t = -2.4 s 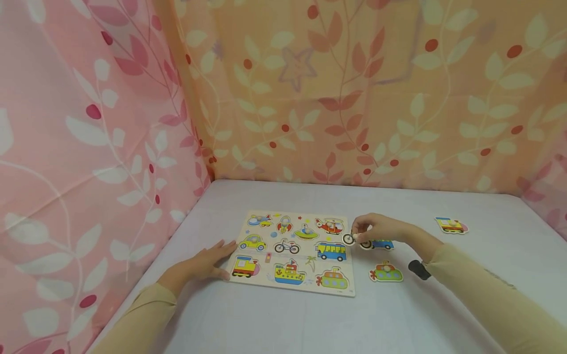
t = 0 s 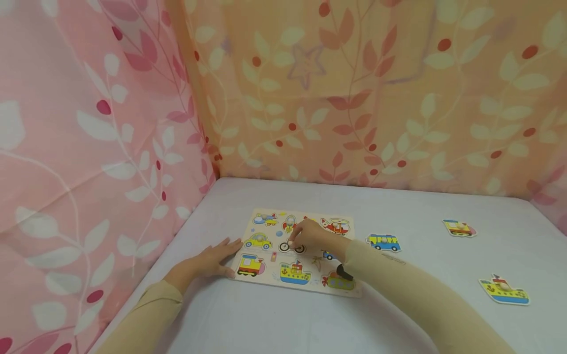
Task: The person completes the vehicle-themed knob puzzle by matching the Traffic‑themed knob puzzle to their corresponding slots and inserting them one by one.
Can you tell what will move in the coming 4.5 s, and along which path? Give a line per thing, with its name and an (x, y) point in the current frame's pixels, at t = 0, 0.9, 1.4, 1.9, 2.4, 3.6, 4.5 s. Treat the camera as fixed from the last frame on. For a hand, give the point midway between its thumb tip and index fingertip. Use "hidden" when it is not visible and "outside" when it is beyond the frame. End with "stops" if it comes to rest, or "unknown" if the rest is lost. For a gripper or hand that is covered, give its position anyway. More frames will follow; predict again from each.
blue bus puzzle piece: (384, 242) (384, 242) (384, 242) (384, 243) (384, 242) (373, 237) (346, 245)
right hand: (290, 245) (361, 227) (382, 236) (385, 244) (383, 245) (373, 238) (344, 246)

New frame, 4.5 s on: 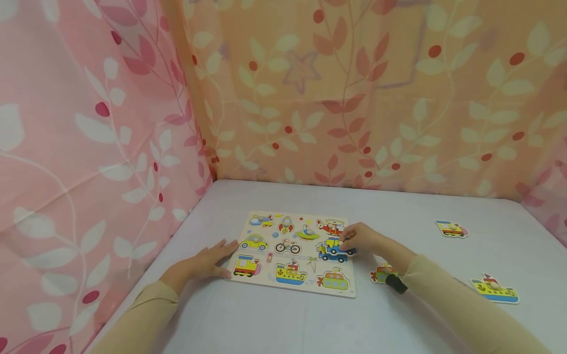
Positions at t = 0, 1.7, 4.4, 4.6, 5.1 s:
yellow and red train puzzle piece: (452, 229) (452, 229) (427, 214) (419, 214) (396, 219)
right hand: (339, 247) (391, 230) (430, 214) (420, 215) (395, 221)

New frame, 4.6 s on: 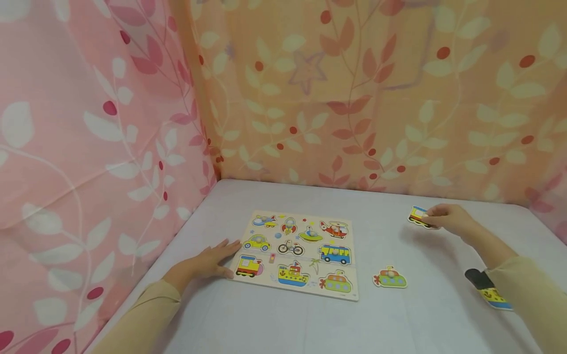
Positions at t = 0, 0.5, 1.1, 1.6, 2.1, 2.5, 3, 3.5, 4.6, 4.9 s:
yellow and red train puzzle piece: (423, 217) (401, 222) (378, 224) (351, 233) (330, 241) (318, 245) (302, 250) (284, 256) (252, 264) (248, 264)
right hand: (425, 218) (400, 224) (377, 226) (351, 235) (330, 244) (321, 248) (304, 255) (285, 259) (253, 266) (247, 268)

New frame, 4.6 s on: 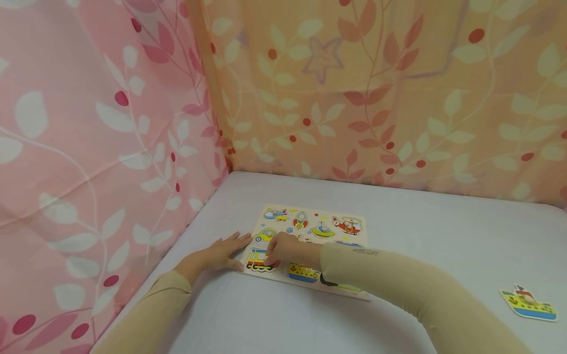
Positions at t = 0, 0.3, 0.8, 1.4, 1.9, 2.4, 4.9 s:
right hand: (263, 261) (257, 263) (273, 249) (322, 230) (352, 228) (389, 233) unknown

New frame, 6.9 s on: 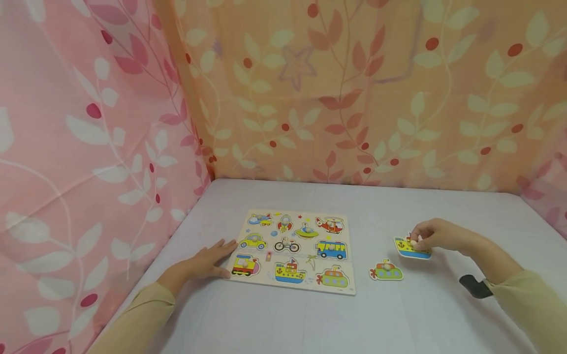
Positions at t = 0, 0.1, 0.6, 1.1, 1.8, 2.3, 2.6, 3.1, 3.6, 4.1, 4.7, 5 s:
yellow and blue ship puzzle piece: (413, 247) (407, 246) (379, 248) (360, 250) (332, 252) (314, 261) (306, 264) (294, 271) (289, 271) stops
right hand: (413, 248) (407, 247) (378, 249) (360, 250) (333, 251) (315, 260) (306, 263) (293, 271) (288, 273) (316, 256) (368, 257) (383, 266)

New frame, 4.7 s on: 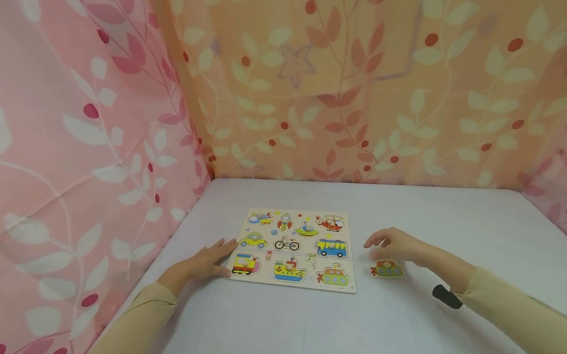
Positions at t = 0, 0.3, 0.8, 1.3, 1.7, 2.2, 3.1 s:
green submarine puzzle piece: (387, 269) (387, 269) (387, 270) (383, 267) (371, 266) (361, 267) (340, 273)
right hand: (368, 256) (383, 264) (389, 270) (385, 267) (372, 266) (362, 267) (341, 273)

